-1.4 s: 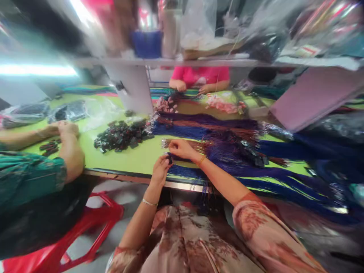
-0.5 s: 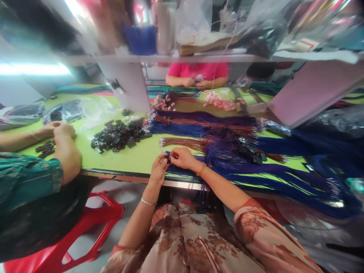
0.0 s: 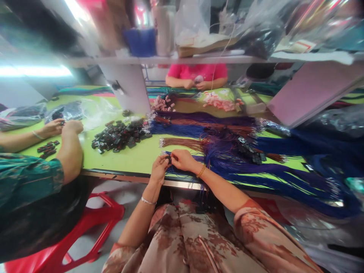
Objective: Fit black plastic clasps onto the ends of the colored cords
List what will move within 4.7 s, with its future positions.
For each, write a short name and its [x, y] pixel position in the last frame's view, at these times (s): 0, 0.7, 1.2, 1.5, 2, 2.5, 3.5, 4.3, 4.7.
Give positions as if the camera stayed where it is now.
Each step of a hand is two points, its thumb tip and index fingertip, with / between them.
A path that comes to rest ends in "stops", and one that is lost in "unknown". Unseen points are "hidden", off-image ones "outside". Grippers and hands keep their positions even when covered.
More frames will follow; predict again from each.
black plastic clasp: hidden hidden hidden hidden [137, 153] [139, 156] [162, 162] stops
blue cord: hidden hidden hidden hidden hidden [191, 159] [193, 161] [194, 163] [188, 168]
left hand: [170, 159]/[167, 156] [164, 155]/[165, 154] [137, 150]/[134, 140] [137, 154]/[138, 144] [137, 152]/[137, 150] [139, 155]/[138, 151] [160, 161]/[161, 156] [163, 162]/[162, 159] [162, 162]/[161, 159]
right hand: [172, 159]/[173, 160] [233, 137]/[237, 135] [187, 160]/[186, 161] [175, 170]/[175, 169] [177, 168]/[176, 170] [173, 163]/[173, 163] [166, 163]/[167, 163] [167, 166]/[167, 166] [175, 152]/[174, 153]

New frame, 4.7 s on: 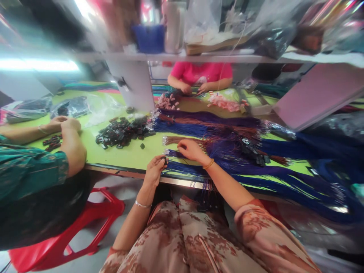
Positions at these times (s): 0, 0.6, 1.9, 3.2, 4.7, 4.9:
right hand: [178, 150]/[177, 151] [180, 150]/[179, 151] [191, 156]/[192, 157] [173, 160]/[173, 160] [178, 146]/[177, 148] [185, 141]/[185, 142]

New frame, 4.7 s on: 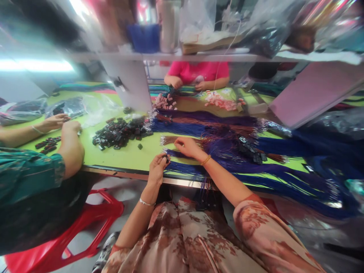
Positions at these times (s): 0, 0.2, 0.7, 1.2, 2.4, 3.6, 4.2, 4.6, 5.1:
black plastic clasp: [140, 146] [140, 146] [140, 146] [140, 146] [140, 146] [140, 146] [137, 151] [136, 153] [132, 157]
brown cord: hidden hidden [190, 143] [187, 149] [191, 161] hidden hidden hidden hidden
left hand: [167, 157]/[165, 155] [169, 155]/[167, 153] [169, 156]/[167, 154] [169, 157]/[167, 154] [170, 158]/[168, 155] [164, 153]/[167, 153] [140, 150]/[142, 145] [138, 155]/[138, 152] [137, 158]/[133, 153]
right hand: [175, 146]/[175, 148] [183, 141]/[182, 141] [179, 140]/[178, 141] [166, 144]/[166, 145] [171, 159]/[171, 160] [239, 138]/[243, 135] [178, 169]/[178, 168] [178, 164]/[178, 166] [183, 152]/[185, 154]

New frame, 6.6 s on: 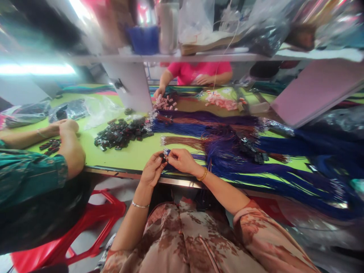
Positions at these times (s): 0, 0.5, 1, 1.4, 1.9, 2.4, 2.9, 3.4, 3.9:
right hand: [169, 159]/[171, 161] [169, 160]/[170, 163] [171, 160]/[171, 163] [182, 153]/[181, 154] [184, 150]/[184, 151] [171, 148]/[170, 149] [172, 158]/[173, 158] stops

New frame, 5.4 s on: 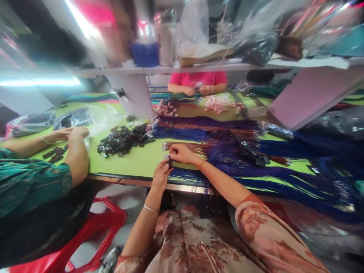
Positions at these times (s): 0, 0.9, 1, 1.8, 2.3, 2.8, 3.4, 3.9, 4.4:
black plastic clasp: [170, 164] [171, 164] [171, 164] [182, 141] hidden hidden hidden hidden hidden
brown cord: [189, 157] [192, 164] [192, 164] [199, 147] hidden hidden hidden hidden hidden
left hand: [169, 164]/[168, 161] [171, 164]/[169, 160] [171, 164]/[170, 161] [169, 161]/[168, 160] [164, 156]/[163, 152] [171, 134]/[171, 127] [153, 147]/[154, 145] [165, 128]/[166, 125] [159, 137]/[158, 138]
right hand: [172, 155]/[172, 156] [174, 164]/[175, 165] [174, 164]/[175, 165] [189, 144]/[188, 146] [232, 134]/[241, 131] [174, 162]/[173, 162] [173, 166]/[174, 166] stops

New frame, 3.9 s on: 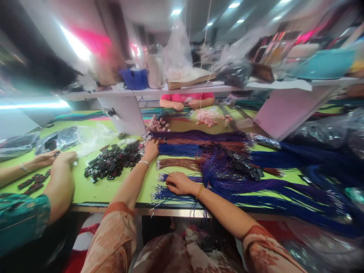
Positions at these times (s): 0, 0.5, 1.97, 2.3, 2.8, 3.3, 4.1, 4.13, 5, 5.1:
black plastic clasp: hidden hidden hidden hidden [125, 206] [137, 193] [157, 193] stops
blue cord: hidden hidden hidden hidden hidden [188, 184] [191, 189] [191, 189] [193, 192] [193, 192]
left hand: [158, 145]/[159, 142] [153, 155]/[151, 156] [148, 144]/[149, 140] [134, 176]/[136, 172] [132, 205]/[127, 204] [139, 194]/[137, 190] [155, 190]/[158, 184] stops
right hand: [168, 187]/[168, 186] [168, 187]/[168, 186] [169, 187]/[168, 187] [166, 197]/[166, 194] [172, 196]/[173, 194] [170, 190]/[171, 191] [163, 191]/[163, 192] stops

